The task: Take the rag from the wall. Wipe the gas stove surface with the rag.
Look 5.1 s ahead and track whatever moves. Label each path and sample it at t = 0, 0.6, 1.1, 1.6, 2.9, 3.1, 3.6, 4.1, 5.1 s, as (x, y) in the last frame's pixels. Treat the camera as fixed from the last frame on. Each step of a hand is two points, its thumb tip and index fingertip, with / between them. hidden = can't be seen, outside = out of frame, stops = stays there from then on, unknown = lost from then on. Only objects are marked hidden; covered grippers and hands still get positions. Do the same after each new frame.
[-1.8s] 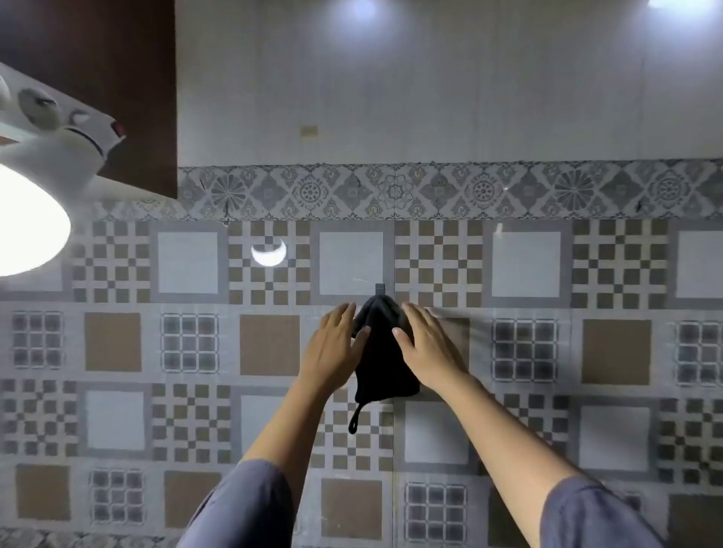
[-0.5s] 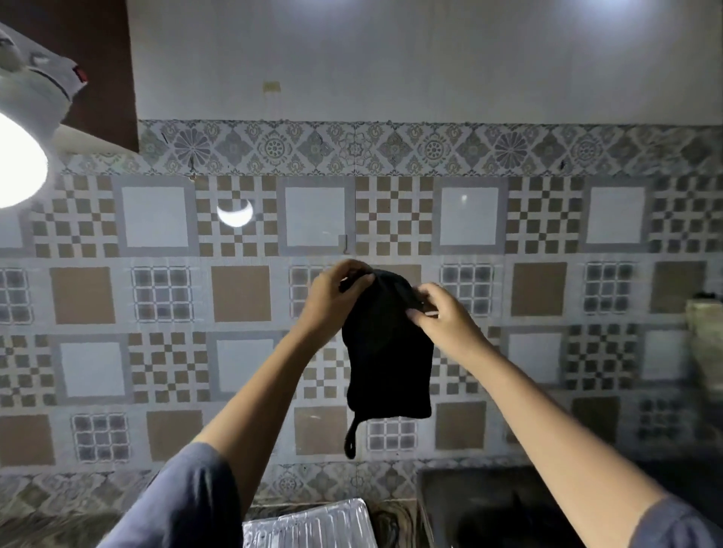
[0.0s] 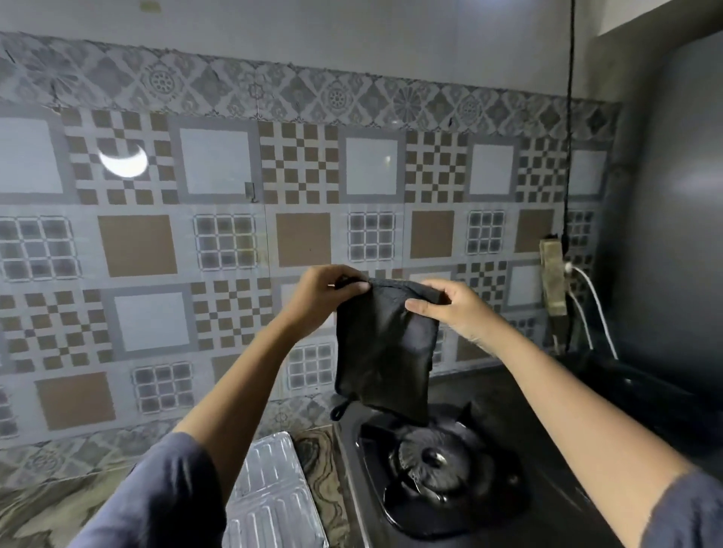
black rag with hanging loop: (385, 348) (429, 341) (372, 351) (369, 399) (334, 427) (332, 418) (338, 411) (378, 400) (432, 390)
left hand: (367, 285)/(371, 281) (409, 295)/(409, 290) (357, 331)/(355, 329) (353, 392)/(350, 390) (352, 445)/(348, 437) (351, 441)/(343, 432) (345, 420)/(335, 410) (347, 409)/(335, 395) (395, 386)/(391, 384)
right hand: (405, 302)/(401, 292) (452, 290)/(447, 298) (390, 326)/(385, 325) (382, 372)/(378, 371) (326, 416)/(314, 422) (322, 407)/(312, 410) (327, 400)/(318, 399) (369, 394)/(357, 389) (426, 379)/(416, 378)

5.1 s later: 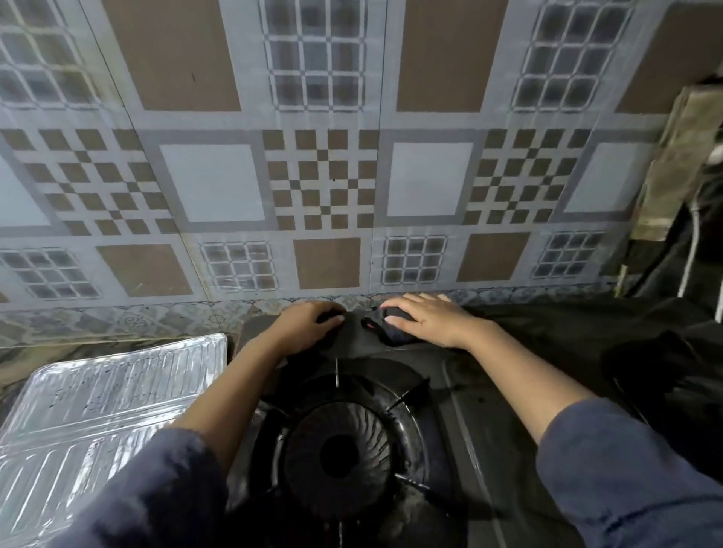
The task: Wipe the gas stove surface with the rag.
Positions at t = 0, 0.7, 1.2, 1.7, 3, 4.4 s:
black rag with hanging loop: (400, 324) (488, 320) (548, 309) (587, 305) (611, 302) (458, 334)
left hand: (340, 318)/(342, 311) (408, 313)/(409, 308) (441, 311)/(441, 305) (459, 308)/(459, 303) (459, 309)/(459, 301) (412, 326)/(405, 302)
right hand: (385, 317)/(379, 306) (478, 306)/(470, 299) (542, 299)/(538, 292) (584, 291)/(582, 287) (601, 297)/(654, 297) (454, 345)/(461, 310)

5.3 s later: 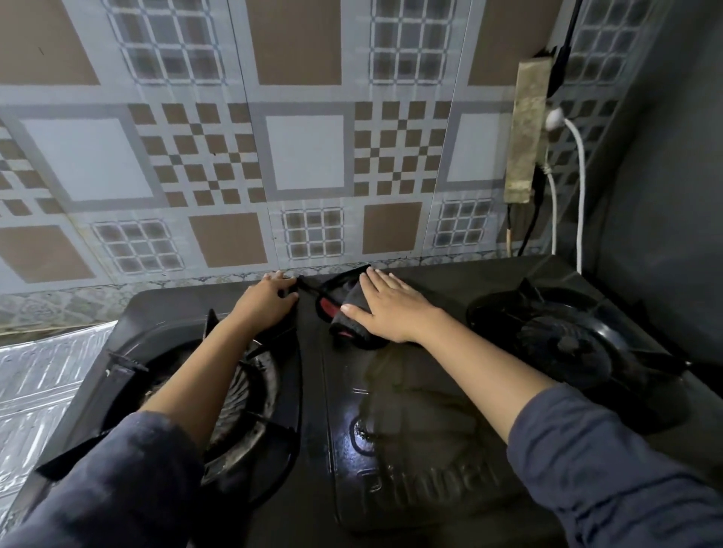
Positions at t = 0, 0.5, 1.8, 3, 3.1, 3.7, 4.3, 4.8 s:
black rag with hanging loop: (357, 305) (404, 291) (389, 324) (403, 380) (399, 379) (387, 407) (455, 440) (502, 473)
left hand: (296, 293)/(295, 272) (329, 302)/(332, 280) (350, 347)/(339, 314) (354, 404)/(350, 366) (352, 414)/(349, 372) (343, 447)/(342, 393) (344, 454)/(350, 403) (356, 450)/(360, 408)
right hand: (344, 306)/(363, 272) (397, 289)/(433, 269) (382, 322)/(386, 290) (396, 374)/(400, 335) (396, 374)/(398, 335) (376, 405)/(372, 366) (452, 438)/(463, 391) (508, 470)/(515, 423)

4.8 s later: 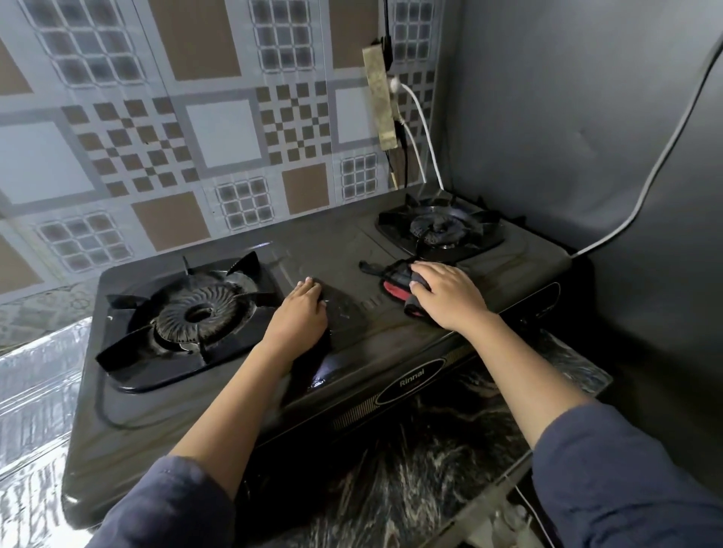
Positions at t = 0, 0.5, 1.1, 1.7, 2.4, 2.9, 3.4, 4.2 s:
black rag with hanging loop: (411, 288) (470, 283) (517, 267) (467, 289) (379, 288) (329, 271) (336, 304) (365, 334)
left hand: (321, 299)/(317, 284) (327, 295)/(321, 277) (332, 303)/(320, 282) (379, 368)/(325, 305) (361, 382)/(304, 314) (359, 380)/(303, 311) (359, 381)/(302, 315) (288, 426)/(251, 351)
right hand: (412, 279)/(412, 261) (468, 270)/(461, 259) (521, 255)/(517, 251) (470, 283)/(470, 273) (366, 284)/(374, 261) (316, 269)/(320, 248) (320, 305)/(299, 290) (353, 337)/(352, 315)

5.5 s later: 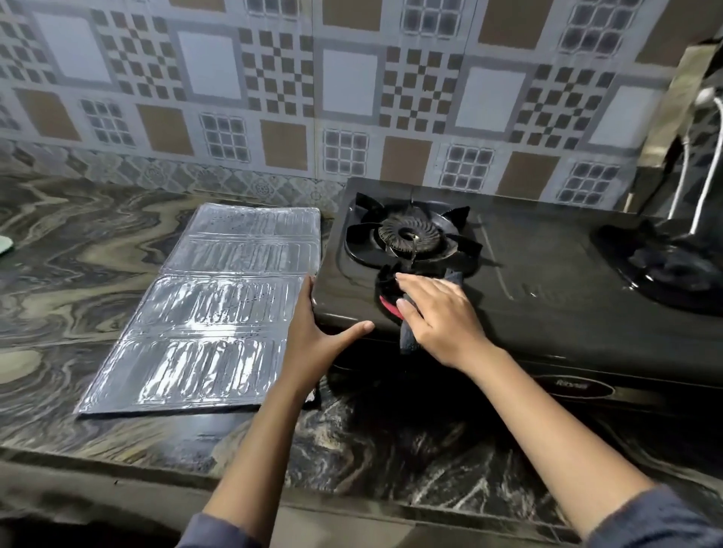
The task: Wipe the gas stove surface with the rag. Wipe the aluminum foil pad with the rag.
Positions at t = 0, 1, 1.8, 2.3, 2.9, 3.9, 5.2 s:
black rag with hanging loop: (412, 301) (349, 300) (326, 277) (324, 295) (333, 306) (267, 217) (292, 231)
left hand: (372, 328)/(338, 281) (341, 345)/(315, 305) (332, 351)/(313, 311) (333, 351)/(316, 313) (335, 354)/(316, 314) (182, 257)/(174, 238) (193, 249)/(188, 235)
right hand: (399, 299)/(393, 278) (331, 294)/(329, 272) (303, 264)/(317, 235) (307, 285)/(309, 268) (312, 299)/(327, 284) (274, 197)/(275, 214) (279, 222)/(304, 216)

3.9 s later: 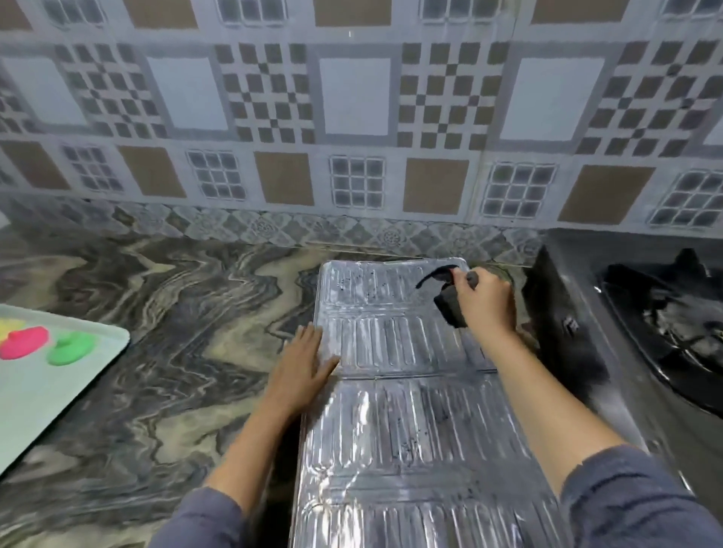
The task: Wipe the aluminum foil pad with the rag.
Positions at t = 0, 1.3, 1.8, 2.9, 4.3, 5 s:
black rag with hanging loop: (458, 299) (439, 292) (390, 278) (444, 298) (448, 326) (388, 319)
left hand: (339, 355)/(318, 323) (344, 338)/(325, 311) (343, 337)/(324, 309) (343, 338)/(322, 311) stops
right hand: (461, 269)/(474, 298) (423, 282)/(449, 270) (369, 274)/(387, 255) (433, 299)/(452, 283) (427, 323)/(447, 307) (370, 333)/(381, 303)

